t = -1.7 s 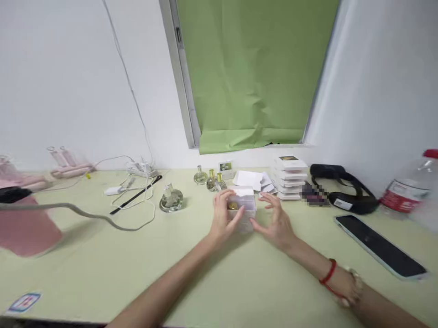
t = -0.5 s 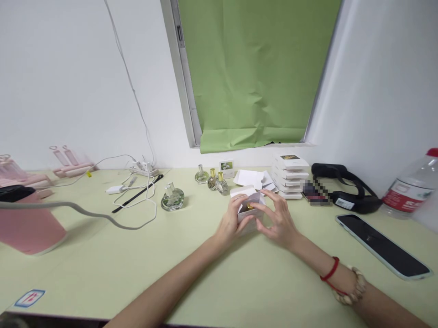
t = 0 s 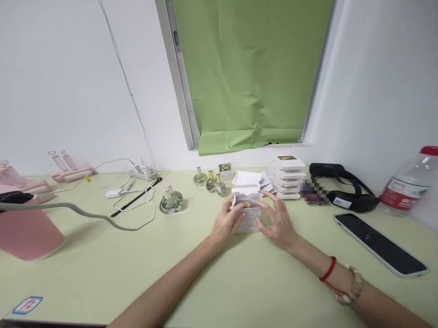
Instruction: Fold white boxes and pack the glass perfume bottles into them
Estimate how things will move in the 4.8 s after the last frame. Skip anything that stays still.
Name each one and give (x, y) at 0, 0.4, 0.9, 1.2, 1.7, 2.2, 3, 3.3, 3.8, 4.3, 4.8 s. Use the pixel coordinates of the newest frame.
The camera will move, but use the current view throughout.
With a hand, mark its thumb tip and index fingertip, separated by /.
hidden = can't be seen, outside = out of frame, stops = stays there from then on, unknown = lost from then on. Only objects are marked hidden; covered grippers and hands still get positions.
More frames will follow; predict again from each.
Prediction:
left hand: (241, 214)/(246, 205) (243, 215)/(236, 195) (237, 210)/(238, 202) (234, 205)/(234, 193) (235, 206)/(244, 200) (238, 208)/(245, 202) (244, 215)/(250, 208) (248, 219)/(251, 210) (241, 216)/(250, 206) (240, 217)/(248, 208) (243, 217)/(246, 211)
right hand: (258, 217)/(254, 201) (259, 214)/(260, 193) (261, 212)/(260, 192) (260, 211)/(259, 192) (262, 211)/(256, 200) (263, 214)/(257, 200) (262, 210)/(273, 187) (261, 213)/(269, 186) (258, 218)/(257, 205) (264, 209)/(258, 205) (263, 212)/(256, 207)

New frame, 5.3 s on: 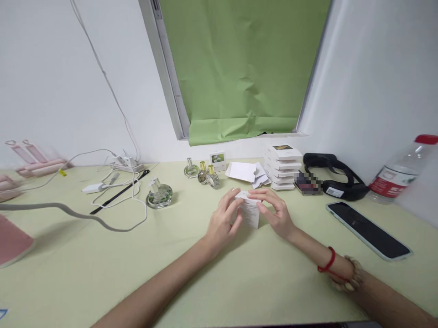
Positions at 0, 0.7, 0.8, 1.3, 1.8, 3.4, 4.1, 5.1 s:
gold-capped glass perfume bottle: (213, 179) (213, 179) (213, 179) (213, 179) (212, 181) (197, 178) (197, 177) (189, 173)
gold-capped glass perfume bottle: (203, 176) (203, 176) (203, 176) (203, 176) (202, 173) (191, 174) (193, 173) (186, 169)
left hand: (239, 211)/(244, 202) (238, 213)/(246, 199) (238, 212)/(246, 198) (238, 209)/(241, 194) (217, 189)/(209, 176) (203, 182)/(187, 177) (202, 181)/(191, 170) (197, 177)/(173, 170)
right hand: (258, 204)/(249, 198) (257, 204)/(248, 200) (258, 204)/(248, 200) (253, 209)/(256, 204) (243, 220)/(243, 202) (243, 221)/(242, 206) stops

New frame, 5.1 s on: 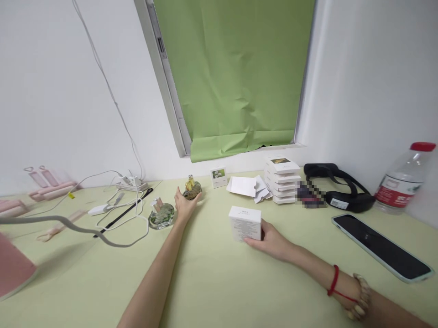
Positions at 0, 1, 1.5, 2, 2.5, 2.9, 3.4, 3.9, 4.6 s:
white box with red picture: (246, 225) (243, 223) (253, 204) (248, 206) (237, 199) (209, 188) (217, 179) stops
left hand: (200, 194)/(176, 188) (201, 182)/(181, 179) (225, 198)/(224, 196) (254, 220)/(239, 200) (234, 208)/(229, 202) (210, 196)/(199, 189) (217, 190)/(211, 193) (217, 188)/(214, 193) (243, 202)/(234, 191)
right hand: (246, 241)/(244, 224) (246, 237)/(243, 219) (257, 214)/(258, 204) (256, 231)/(249, 215) (254, 232)/(247, 222) stops

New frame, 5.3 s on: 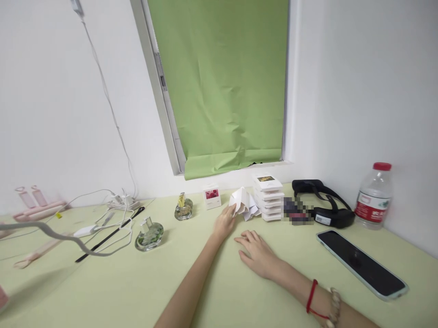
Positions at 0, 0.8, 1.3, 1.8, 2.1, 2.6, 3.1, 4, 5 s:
white cardboard insert: (239, 201) (229, 206) stops
left hand: (232, 217)/(236, 204) (231, 222)/(233, 216) (237, 232)/(237, 236) (237, 233)/(238, 236) (237, 233)/(239, 235) (235, 232)/(236, 234) (198, 219)/(195, 212) (200, 219)/(192, 213) (192, 213)/(174, 212)
right hand: (241, 251)/(235, 240) (242, 252)/(237, 241) (242, 252)/(238, 241) (243, 252)/(238, 243) (243, 252)/(239, 243) (261, 220)/(258, 210) (264, 224)/(260, 224) (258, 231)/(254, 232) (256, 233)/(251, 235)

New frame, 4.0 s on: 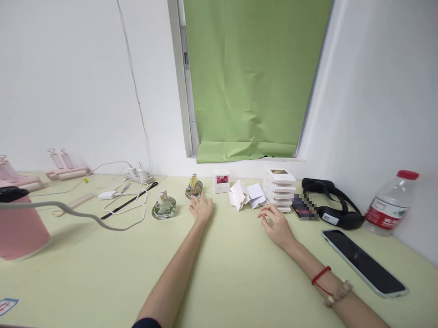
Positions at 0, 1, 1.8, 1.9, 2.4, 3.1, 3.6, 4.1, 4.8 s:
white box with yellow picture: (280, 175) (280, 175) (280, 175) (280, 175) (280, 175) (280, 174) (282, 178) (255, 218) (259, 215)
left hand: (209, 199)/(201, 194) (202, 193)/(185, 190) (199, 193)/(182, 189) (198, 193)/(182, 188) (223, 204)/(225, 206) (222, 203)/(224, 205) (222, 203)/(223, 205) (226, 204)/(227, 202) (238, 215)/(243, 203)
right hand: (265, 217)/(260, 218) (262, 219)/(257, 220) (269, 213)/(263, 207) (275, 208)/(271, 201) (286, 200)/(287, 186) (286, 200)/(288, 185) (284, 198)/(296, 180) (268, 211)/(267, 195) (270, 209)/(269, 195)

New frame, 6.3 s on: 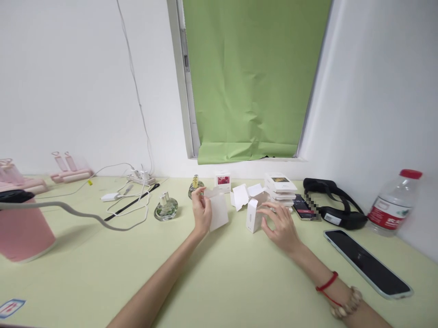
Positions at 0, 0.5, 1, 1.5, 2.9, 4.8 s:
white box with yellow picture: (257, 215) (256, 206) stops
white cardboard insert: (217, 210) (237, 231) (248, 229) (249, 229) (247, 233) (265, 225)
left hand: (206, 197)/(204, 189) (226, 218)/(227, 208) (238, 219)/(240, 215) (239, 218)/(244, 213) (236, 218)/(241, 222) (258, 247)/(261, 218)
right hand: (265, 217)/(259, 211) (256, 234)/(254, 217) (253, 235)/(246, 222) (252, 234)/(247, 219) (251, 237)/(250, 229) (250, 243)/(271, 200)

